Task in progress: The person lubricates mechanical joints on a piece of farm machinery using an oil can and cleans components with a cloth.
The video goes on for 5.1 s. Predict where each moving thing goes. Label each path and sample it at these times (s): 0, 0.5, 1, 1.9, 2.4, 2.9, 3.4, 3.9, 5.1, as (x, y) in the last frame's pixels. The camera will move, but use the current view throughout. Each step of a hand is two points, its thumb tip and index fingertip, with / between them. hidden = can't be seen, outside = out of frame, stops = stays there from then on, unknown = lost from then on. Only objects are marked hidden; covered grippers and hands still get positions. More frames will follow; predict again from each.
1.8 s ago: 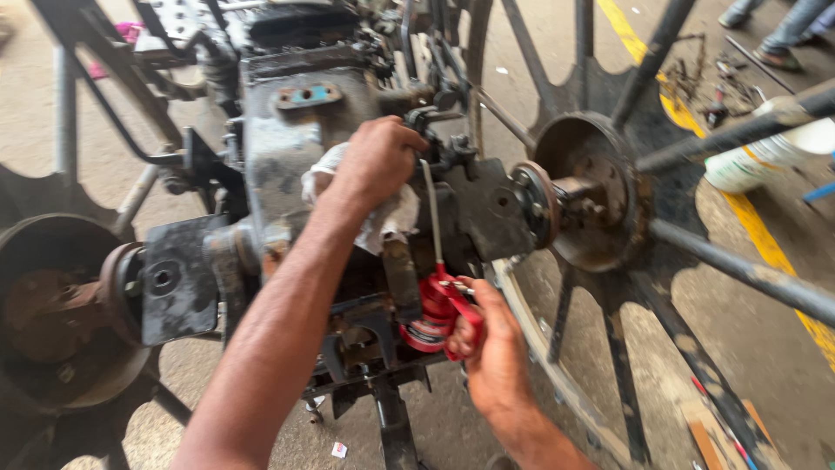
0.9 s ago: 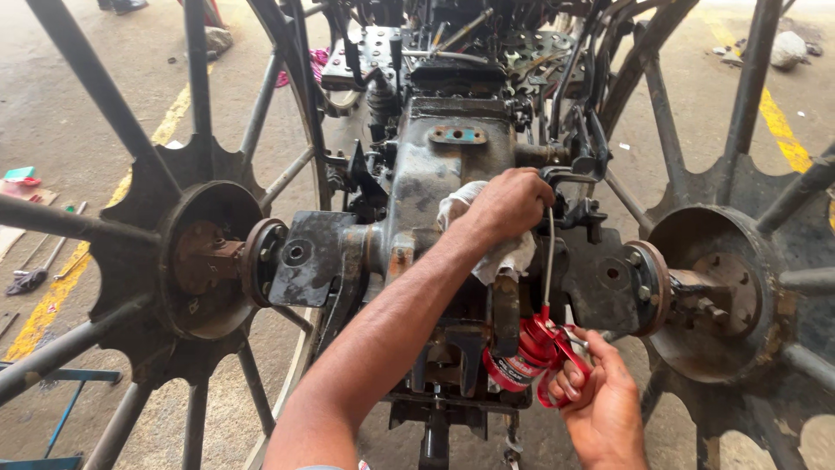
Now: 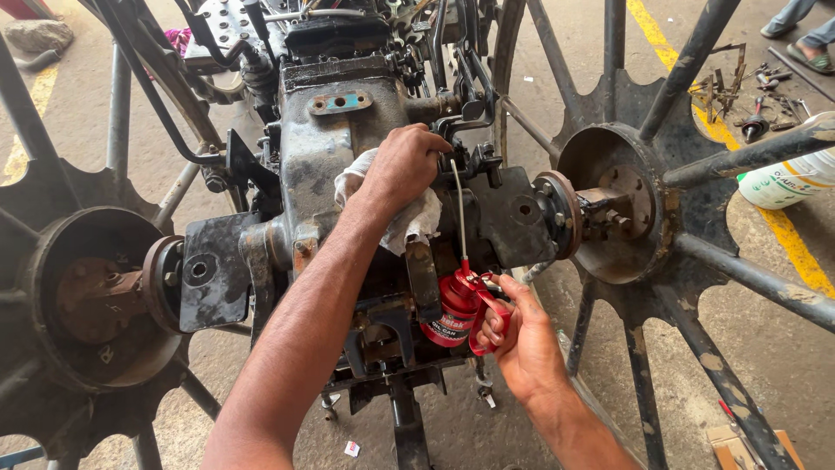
red oil can with long spout: (458, 309) (458, 311) (457, 307) (453, 307) (448, 315) (519, 326) (535, 301) (520, 275) (514, 278)
right hand: (512, 279)/(490, 279) (509, 283)/(489, 279) (509, 284)/(485, 284) (507, 273)/(483, 284) (491, 281)/(472, 290) (575, 313)/(548, 327) (579, 304)/(562, 322) (525, 268)/(526, 290) (515, 250)/(523, 232)

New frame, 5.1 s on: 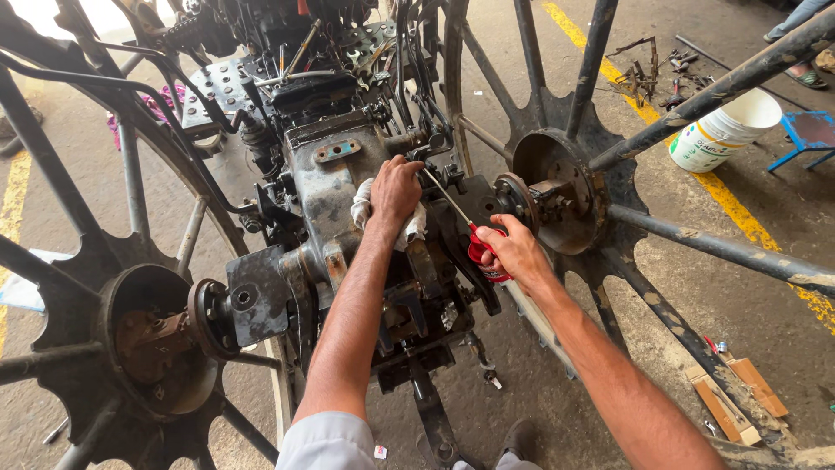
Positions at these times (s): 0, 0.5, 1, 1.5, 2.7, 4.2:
red oil can with long spout: (489, 253) (492, 254) (491, 253) (491, 253) (507, 271) (446, 219)
left hand: (410, 173)/(422, 165) (412, 175)/(423, 168) (405, 168)/(414, 167) (407, 170)/(418, 168) (411, 176)/(424, 176) (396, 159)/(401, 144)
right hand: (485, 231)/(490, 219) (490, 232)/(489, 215) (490, 222)/(490, 219) (493, 224)/(492, 212) (511, 232)/(510, 231) (463, 179)/(460, 159)

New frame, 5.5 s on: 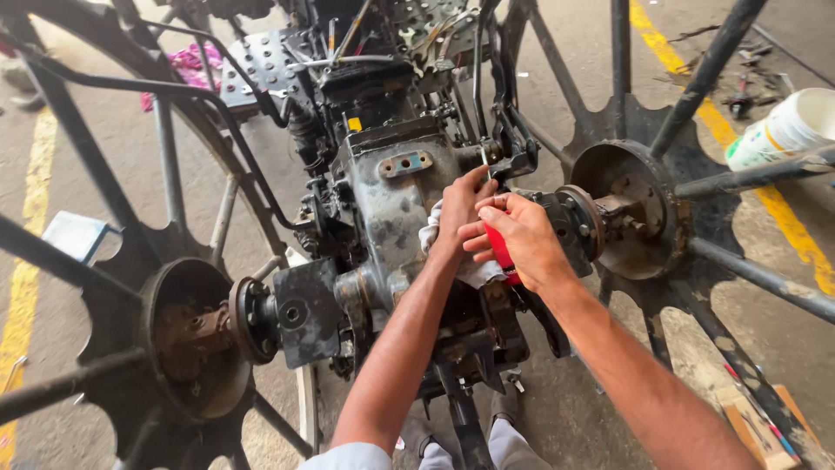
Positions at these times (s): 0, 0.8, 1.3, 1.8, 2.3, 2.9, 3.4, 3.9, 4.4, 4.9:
red oil can with long spout: (502, 251) (506, 247) (509, 250) (506, 249) (505, 249) (507, 248) (509, 251) (505, 247) (509, 250) (595, 282)
left hand: (491, 184)/(482, 168) (494, 191)/(489, 165) (497, 189)/(486, 172) (497, 189)/(489, 165) (496, 191)/(485, 174) (497, 186)/(485, 169) (495, 187)/(486, 170) (498, 187)/(487, 170) (497, 188)/(487, 174) (525, 214)/(535, 211)
right hand: (486, 206)/(479, 205) (487, 211)/(481, 199) (489, 211)/(483, 210) (485, 215)/(480, 203) (484, 210)/(480, 215) (490, 214)/(485, 201) (493, 212)/(489, 212) (489, 211)/(484, 203) (494, 209)/(488, 208) (621, 262)/(610, 243)

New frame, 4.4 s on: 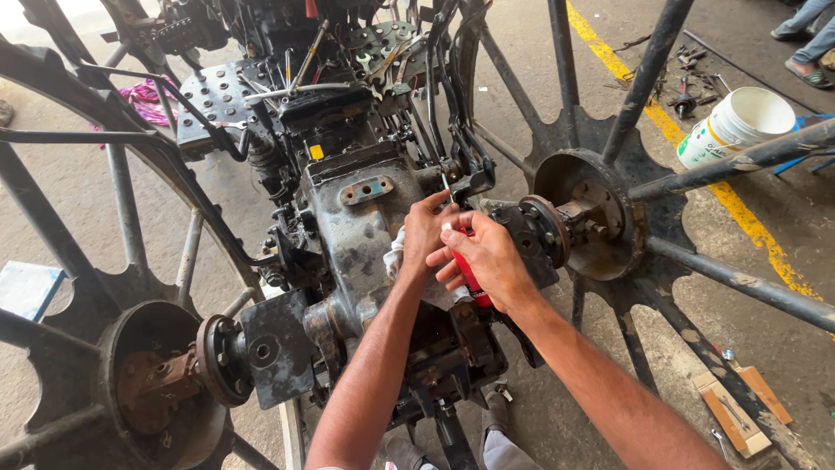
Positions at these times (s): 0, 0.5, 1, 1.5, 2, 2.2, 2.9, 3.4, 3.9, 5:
red oil can with long spout: (468, 269) (553, 294) (586, 314) (553, 321) (542, 322) (541, 320) (544, 314) (545, 310) (552, 309) (556, 317)
left hand: (456, 207)/(446, 193) (484, 231)/(492, 228) (438, 214)/(440, 189) (440, 225)/(445, 187) (439, 224)/(446, 188) (438, 222)/(447, 187) (445, 216)/(455, 208) (443, 216)/(456, 210) (445, 216)/(458, 212) (452, 219)/(458, 220)
right hand: (449, 231)/(445, 229) (574, 272)/(563, 254) (605, 309)/(594, 280) (555, 307)/(546, 283) (546, 306)/(543, 286) (543, 307)/(542, 286) (547, 308)/(549, 294) (555, 311)/(549, 287) (566, 303)/(559, 288) (571, 296)/(565, 291)

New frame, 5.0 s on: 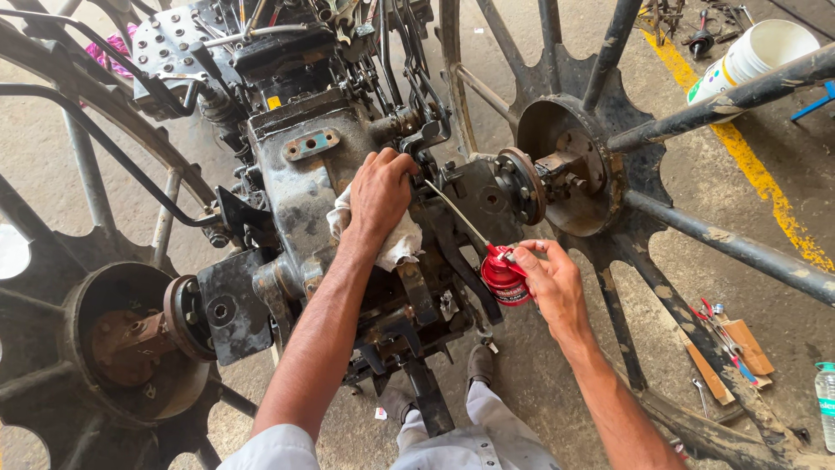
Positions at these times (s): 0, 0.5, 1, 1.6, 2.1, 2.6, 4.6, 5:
red oil can with long spout: (506, 274) (562, 314) (556, 228) (538, 162) (522, 172) (524, 178) (573, 235) (542, 202)
left hand: (404, 172)/(411, 173) (412, 172)/(419, 167) (407, 163)/(412, 142) (408, 165)/(412, 142) (401, 169)/(400, 145) (396, 158)/(397, 141) (398, 141)/(400, 119) (394, 152)/(396, 139)
right hand: (521, 253)/(519, 248) (601, 278)/(590, 286) (583, 186)/(584, 199) (542, 119)/(541, 121) (534, 133)/(529, 137) (513, 115)/(511, 117) (596, 211)/(584, 239) (529, 216)/(532, 228)

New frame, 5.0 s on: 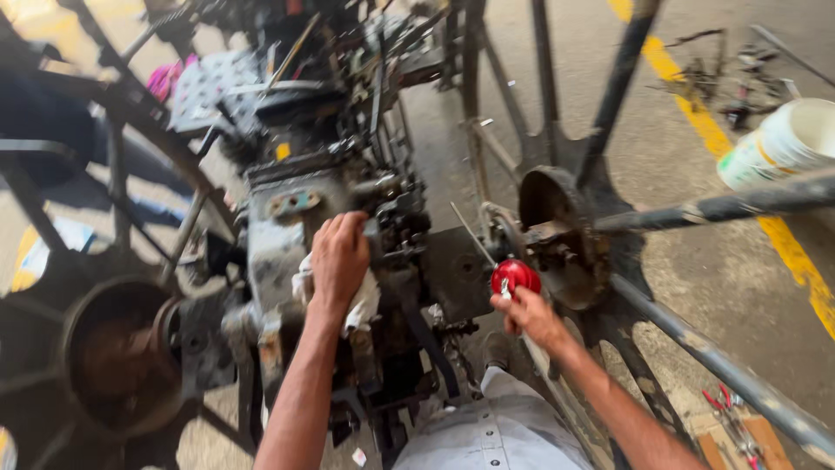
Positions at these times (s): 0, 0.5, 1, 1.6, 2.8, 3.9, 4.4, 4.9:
red oil can with long spout: (514, 283) (481, 256) (478, 242) (478, 236) (476, 250) stops
left hand: (359, 229)/(362, 217) (343, 241)/(346, 231) (349, 243)/(349, 230) (348, 240)/(349, 230) (370, 197)/(379, 186) (374, 198)/(385, 187) stops
right hand: (497, 298)/(504, 307) (474, 265)/(492, 281) (476, 254)/(489, 267) (482, 239)/(488, 252) (474, 253)/(474, 265) (477, 255)/(476, 260) (480, 251)/(478, 257) (481, 249)/(477, 255)

